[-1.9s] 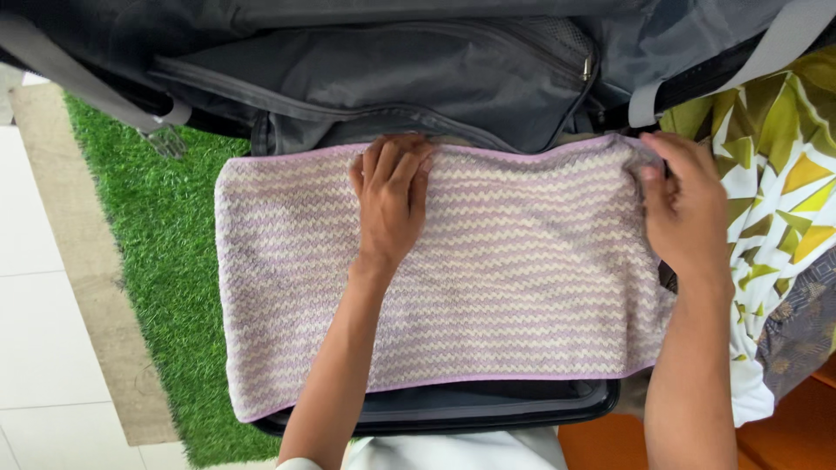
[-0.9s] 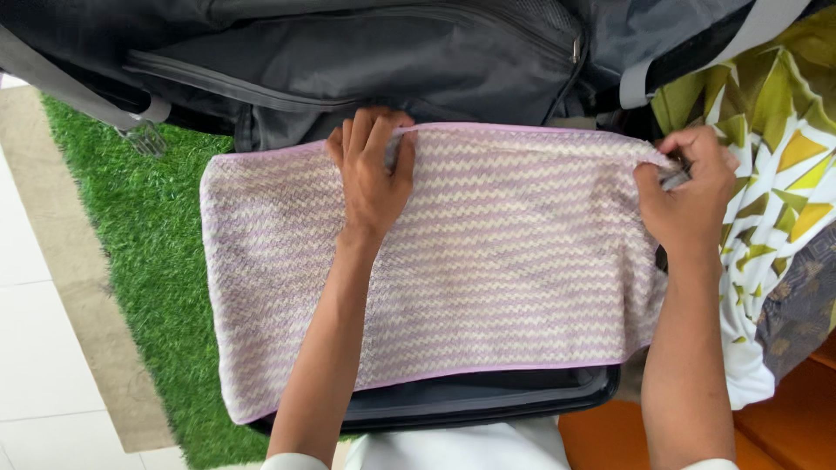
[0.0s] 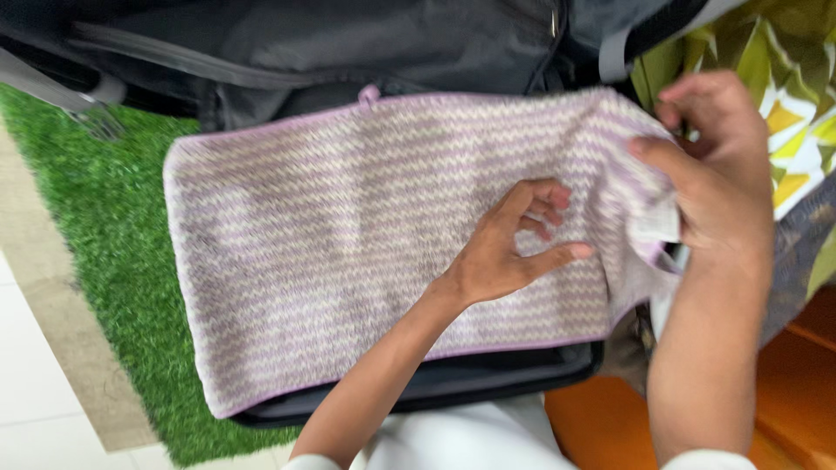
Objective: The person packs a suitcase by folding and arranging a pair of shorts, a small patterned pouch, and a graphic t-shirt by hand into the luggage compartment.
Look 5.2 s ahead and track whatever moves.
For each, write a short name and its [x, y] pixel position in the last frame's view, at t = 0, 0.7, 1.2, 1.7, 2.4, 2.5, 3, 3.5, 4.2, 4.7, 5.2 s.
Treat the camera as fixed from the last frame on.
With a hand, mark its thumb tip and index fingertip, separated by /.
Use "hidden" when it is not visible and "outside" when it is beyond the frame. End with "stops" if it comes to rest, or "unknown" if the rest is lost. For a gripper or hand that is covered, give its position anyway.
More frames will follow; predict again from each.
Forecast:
lilac and cream zigzag towel: [405, 238] [375, 231] [373, 243] [363, 237] [360, 225] [359, 231] [357, 233] [363, 228] [360, 218] [365, 214] [376, 226]
left hand: [584, 250]/[564, 187] [488, 228]/[495, 209] [432, 225]/[432, 211] [456, 283]/[452, 278] [401, 310]/[374, 285] [395, 274]/[367, 244] [394, 121]/[391, 112] [336, 83]/[322, 85] [390, 281]/[373, 257] [358, 309]/[344, 298] [218, 370]/[242, 350]
right hand: [627, 149]/[669, 97] [510, 158]/[503, 143] [462, 123]/[452, 117] [421, 172]/[406, 158] [530, 302]/[532, 265] [532, 269]/[534, 240] [509, 106]/[506, 91] [496, 35]/[492, 13] [528, 291]/[553, 252] [526, 315]/[568, 258] [390, 294]/[384, 265]

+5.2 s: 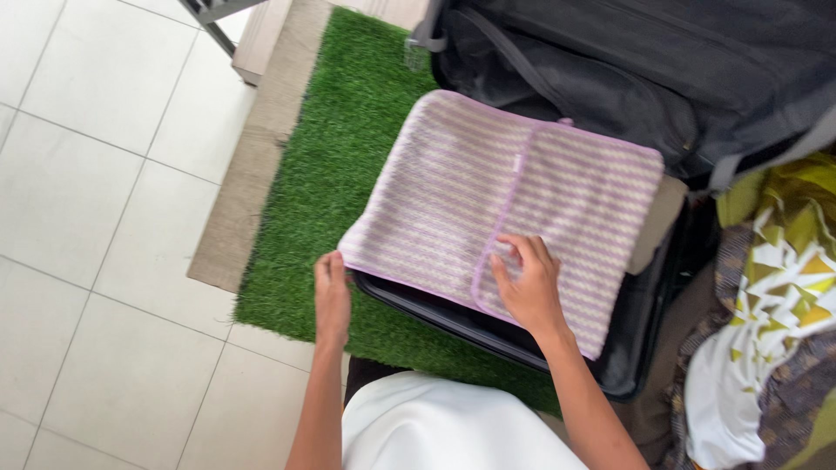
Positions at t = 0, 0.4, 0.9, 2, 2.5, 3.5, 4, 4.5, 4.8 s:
lilac and cream zigzag towel: [507, 215] [510, 214] [515, 204] [542, 222] [554, 222] [544, 221] [557, 222] [548, 232] [546, 227]
left hand: [336, 253]/[345, 257] [367, 254]/[369, 251] [404, 277]/[397, 269] [540, 342]/[541, 330] [571, 350]/[576, 336] [471, 288]/[476, 274] [519, 186]/[496, 193] [498, 155]/[489, 166] [516, 153]/[499, 162]
right hand: [493, 261]/[501, 240] [354, 198]/[386, 176] [411, 160]/[423, 119] [607, 194]/[595, 201] [638, 193]/[634, 186] [627, 164]/[630, 160] [621, 189]/[653, 172] [623, 202]/[649, 181] [619, 206]/[643, 187]

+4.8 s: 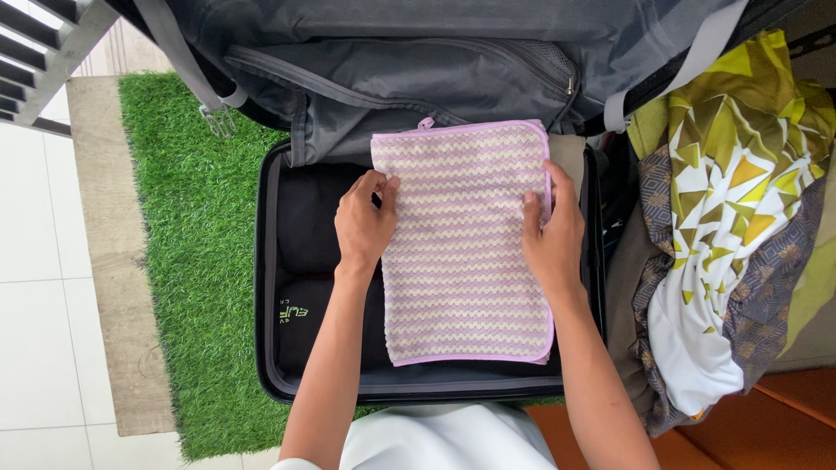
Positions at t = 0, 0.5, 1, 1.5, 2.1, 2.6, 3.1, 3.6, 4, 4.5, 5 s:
left hand: [396, 176]/[385, 190] [414, 253]/[382, 263] [397, 298]/[388, 303] [404, 323]/[385, 322] [414, 342]/[387, 329] [388, 347]/[408, 323] [402, 313]/[399, 313] [396, 335]/[408, 319] [463, 369]/[447, 340] [488, 374]/[478, 349] [433, 351]/[450, 345]
right hand: [528, 190]/[545, 159] [531, 285]/[561, 252] [528, 300]/[551, 286] [533, 303]/[555, 282] [536, 325]/[557, 294] [564, 342]/[528, 317] [547, 318]/[550, 312] [550, 324]/[545, 314] [532, 317]/[541, 296] [545, 316]/[559, 295] [555, 313]/[548, 302]

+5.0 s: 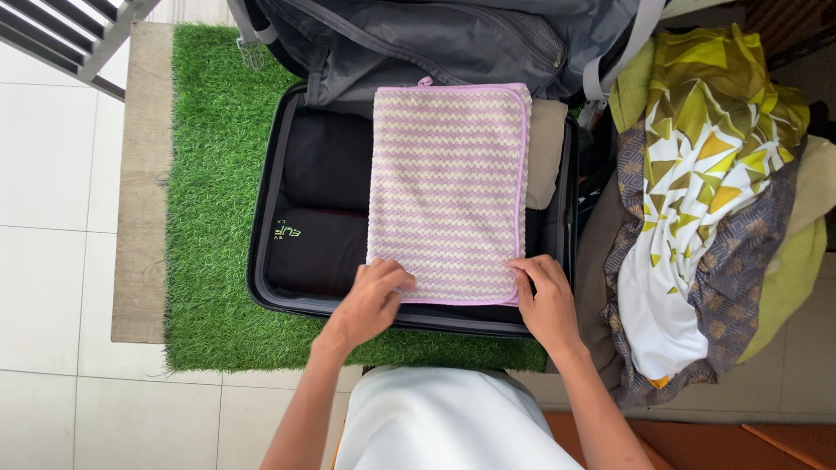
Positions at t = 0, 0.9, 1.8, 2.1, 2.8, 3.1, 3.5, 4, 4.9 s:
lilac and cream zigzag towel: [448, 196] [449, 213] [445, 176] [443, 174] [448, 167] [449, 169] [460, 220] [463, 263] [463, 264]
left hand: [396, 293]/[412, 287] [371, 284]/[391, 275] [391, 149]/[379, 142] [369, 124]/[367, 125] [373, 133]/[377, 145] [371, 131]/[377, 150] [379, 178]/[387, 193] [399, 227]/[386, 222] [449, 255]/[430, 215]
right hand: [516, 277]/[510, 266] [513, 311]/[503, 289] [514, 150]/[513, 167] [512, 134]/[515, 157] [516, 153]/[533, 159] [517, 158]/[524, 168] [534, 209]/[537, 217] [535, 257]/[560, 252] [462, 277]/[512, 229]

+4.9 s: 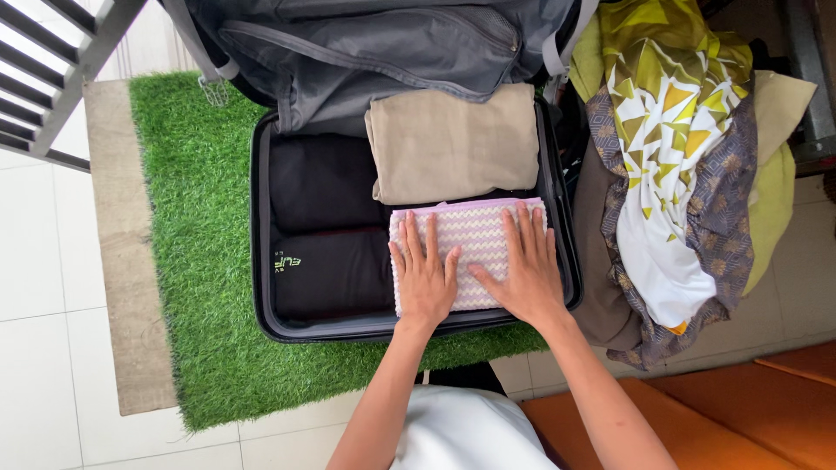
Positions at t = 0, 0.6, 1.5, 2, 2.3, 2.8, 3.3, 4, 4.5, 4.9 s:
white and yellow graphic t-shirt: [664, 141] [664, 141] [664, 141] [664, 141] [680, 138] [661, 151] [667, 204] [594, 251] [554, 255] [511, 274]
left hand: [454, 250]/[426, 216] [424, 284]/[407, 265] [653, 325]/[656, 312] [678, 299]/[692, 263] [682, 284]/[687, 266] [681, 280]/[665, 291] [620, 298]/[613, 319] [533, 370]/[520, 356] [477, 359]/[475, 329] [455, 342]/[433, 308]
right hand: [472, 269]/[510, 210] [537, 281]/[555, 249] [664, 330]/[664, 310] [693, 312]/[702, 283] [695, 293]/[701, 268] [694, 272]/[673, 268] [707, 253]/[683, 239] [595, 288]/[566, 270] [533, 298]/[534, 270] [525, 277]/[565, 248]

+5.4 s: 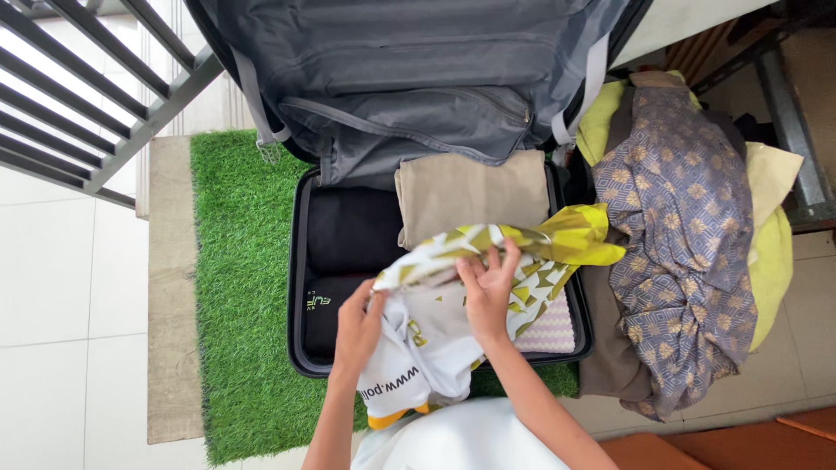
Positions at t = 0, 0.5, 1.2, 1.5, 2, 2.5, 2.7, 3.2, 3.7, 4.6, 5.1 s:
white and yellow graphic t-shirt: [464, 300] [453, 297] [465, 303] [467, 313] [470, 322] [461, 319] [459, 324] [460, 370] [449, 339] [447, 275] [446, 257]
left hand: [382, 293]/[389, 283] [375, 275]/[372, 268] [357, 299]/[359, 286] [354, 301]/[358, 300] [385, 369]/[393, 363] [397, 339]/[388, 330] [369, 336]/[365, 328] [432, 463]/[438, 434] [345, 308]/[344, 294] [304, 192]/[298, 187] [357, 175]/[331, 148]
right hand: [463, 262]/[496, 234] [500, 257]/[512, 218] [614, 252]/[622, 247] [629, 290]/[624, 294] [590, 358]/[621, 330] [620, 345]/[622, 339] [593, 354]/[592, 347] [500, 385]/[507, 375] [570, 321]/[558, 285] [587, 168]/[591, 171] [564, 163]/[586, 143]

